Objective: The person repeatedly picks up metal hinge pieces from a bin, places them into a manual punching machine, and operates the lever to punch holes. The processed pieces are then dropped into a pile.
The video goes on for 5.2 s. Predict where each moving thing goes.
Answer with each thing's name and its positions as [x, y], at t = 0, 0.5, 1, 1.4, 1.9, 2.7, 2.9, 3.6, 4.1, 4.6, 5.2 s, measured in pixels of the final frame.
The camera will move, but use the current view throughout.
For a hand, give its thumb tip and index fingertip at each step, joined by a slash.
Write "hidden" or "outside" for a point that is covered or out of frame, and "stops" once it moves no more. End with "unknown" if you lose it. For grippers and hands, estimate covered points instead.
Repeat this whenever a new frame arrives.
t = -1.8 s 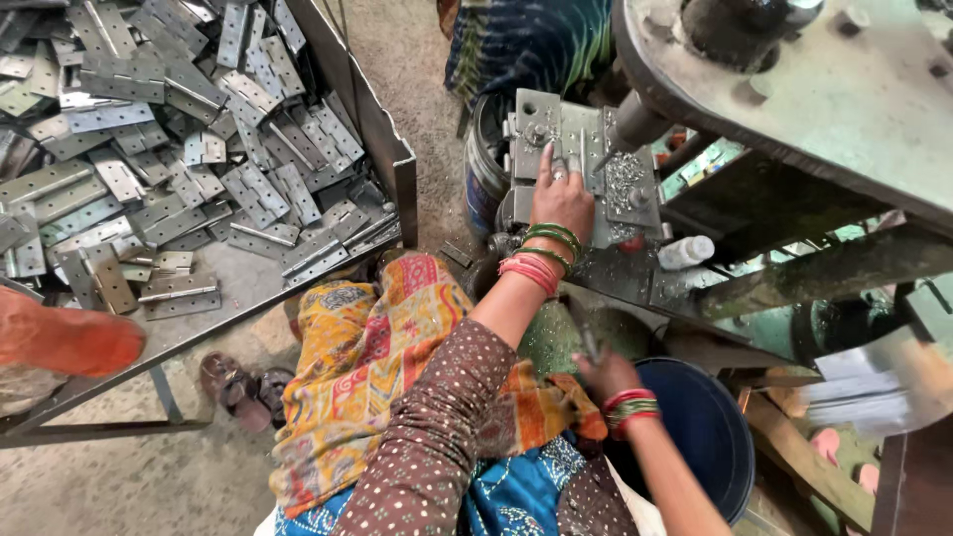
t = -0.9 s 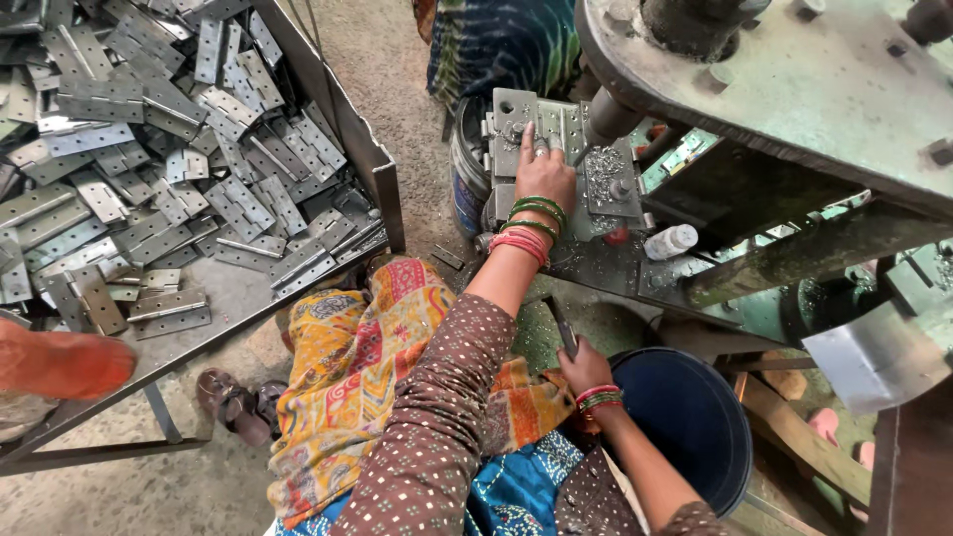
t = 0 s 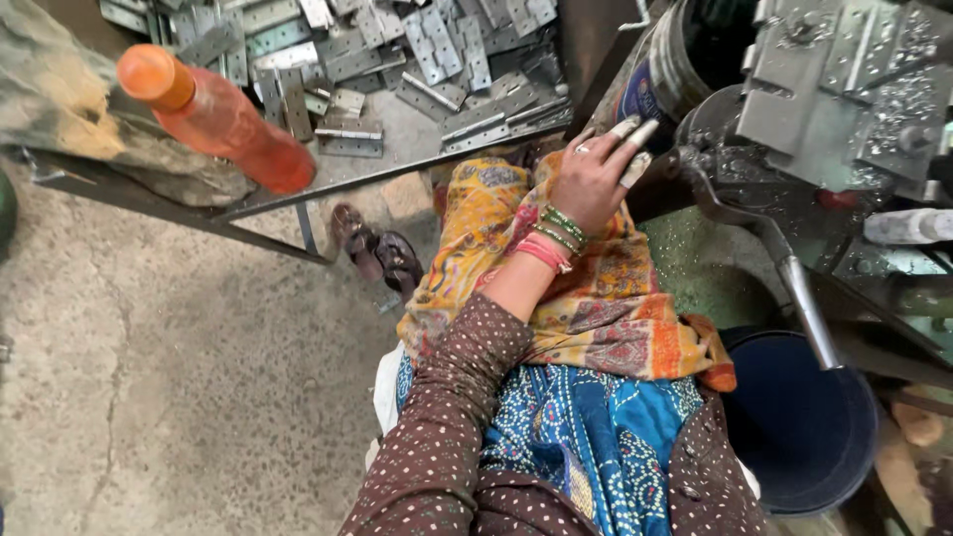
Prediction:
metal machine lever: [777, 246] [777, 246] [777, 246] [777, 246] [763, 235] [749, 230] [760, 251] [751, 266] [720, 269] [707, 269] [704, 267]
steel hinge: [861, 48] [861, 48] [861, 48] [861, 48] [861, 48] [861, 48] [861, 48] [861, 48] [843, 39] [855, 29] [859, 14]
steel hinge: [432, 45] [432, 45] [432, 45] [432, 45] [429, 11] outside outside [832, 125] [828, 116] [838, 110] [842, 95]
left hand: [644, 166]/[650, 127] [620, 161]/[624, 120] [560, 78]/[548, 40] [430, 41]/[389, 25] [438, 48]/[393, 25] [459, 14]/[431, 7] [598, 16]/outside [795, 171]/[801, 141] [794, 164]/[799, 134] [788, 167]/[789, 146] [794, 155]/[794, 137]
right hand: [686, 401]/[668, 359] [709, 446]/[671, 409] [724, 424]/[668, 389] [812, 249]/[848, 217] [772, 294]/[781, 298] [759, 290]/[764, 288] [755, 298]/[766, 297] [744, 302]/[769, 307] [711, 305]/[727, 313] [691, 305]/[707, 308] [690, 309]/[704, 314]

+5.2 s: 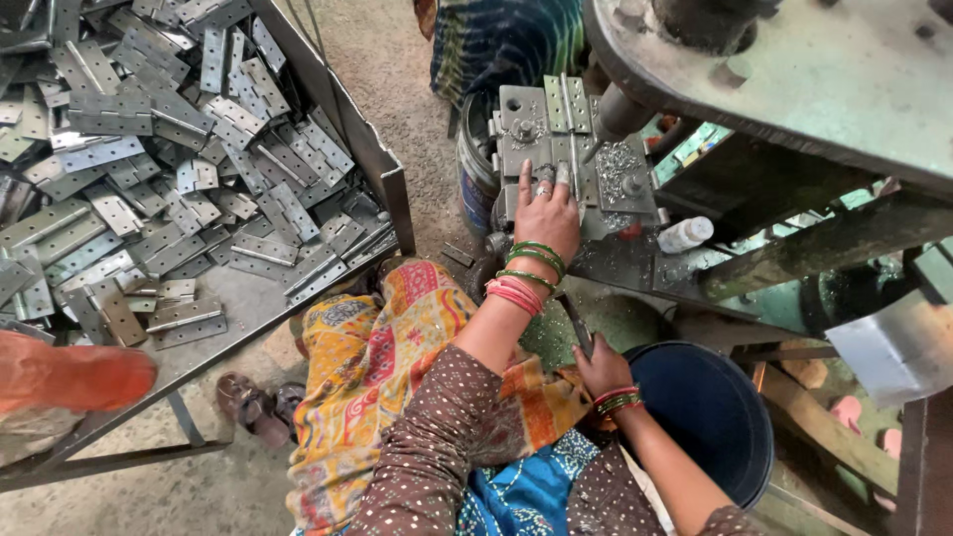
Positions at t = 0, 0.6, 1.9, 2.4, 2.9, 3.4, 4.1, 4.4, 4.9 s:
steel hinge: [573, 165] [561, 141] [563, 143] [598, 238] [555, 180] [568, 179] [569, 185] [568, 182] [573, 164]
left hand: [566, 214]/[563, 200] [559, 190]/[555, 184] [558, 189]/[556, 189] [585, 258]/[588, 237] [548, 200]/[543, 173] [572, 220]/[564, 193] [570, 226]/[561, 197] [572, 227]/[563, 205] [570, 211]/[562, 192]
right hand: [572, 350]/[587, 349] [577, 347]/[592, 343] [574, 352]/[590, 351] [585, 340]/[606, 338] [585, 342]/[610, 343] [586, 341]/[609, 342] [580, 349]/[597, 350] [573, 353]/[588, 345] [571, 351]/[585, 349]

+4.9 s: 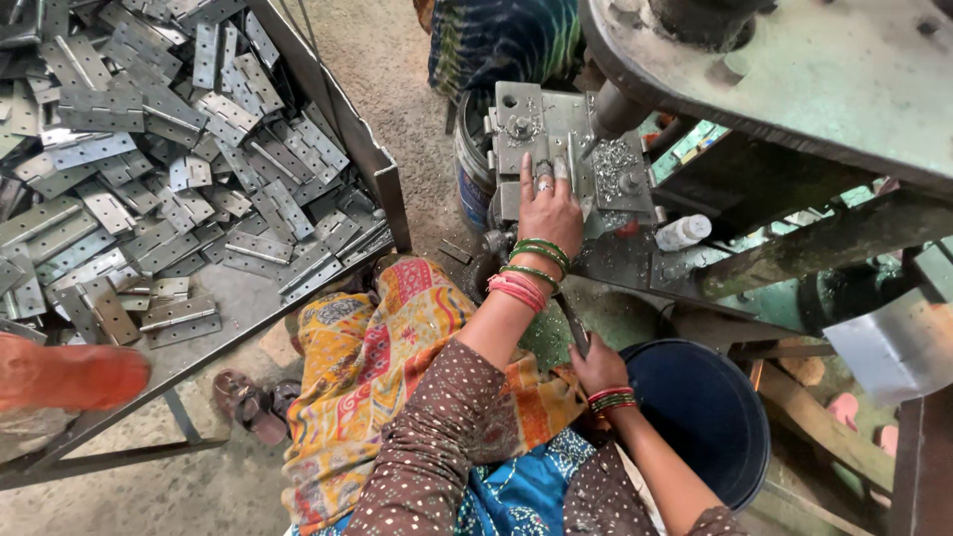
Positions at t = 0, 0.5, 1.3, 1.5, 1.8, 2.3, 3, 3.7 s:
metal machine lever: [567, 313] [568, 311] [571, 313] [578, 297] [573, 302] [583, 285] [578, 280] [578, 289]
steel hinge: [570, 161] [571, 146] [569, 137] [574, 137] [575, 124] stops
steel hinge: [283, 214] [283, 214] [283, 214] [283, 214] [283, 214] [249, 198] [257, 198] [375, 165]
left hand: [566, 209]/[558, 189] [570, 191]/[561, 178] [566, 191]/[561, 183] [567, 191]/[563, 185] [572, 185]/[568, 181] [302, 191]/[268, 189] [263, 214]/[241, 206] [356, 186]/[339, 164]
right hand: [566, 349]/[580, 347] [574, 345]/[590, 344] [573, 351]/[589, 347] [582, 348]/[603, 348] [577, 341]/[593, 336] [591, 332]/[612, 332] [584, 327]/[604, 323] [588, 334]/[610, 328]

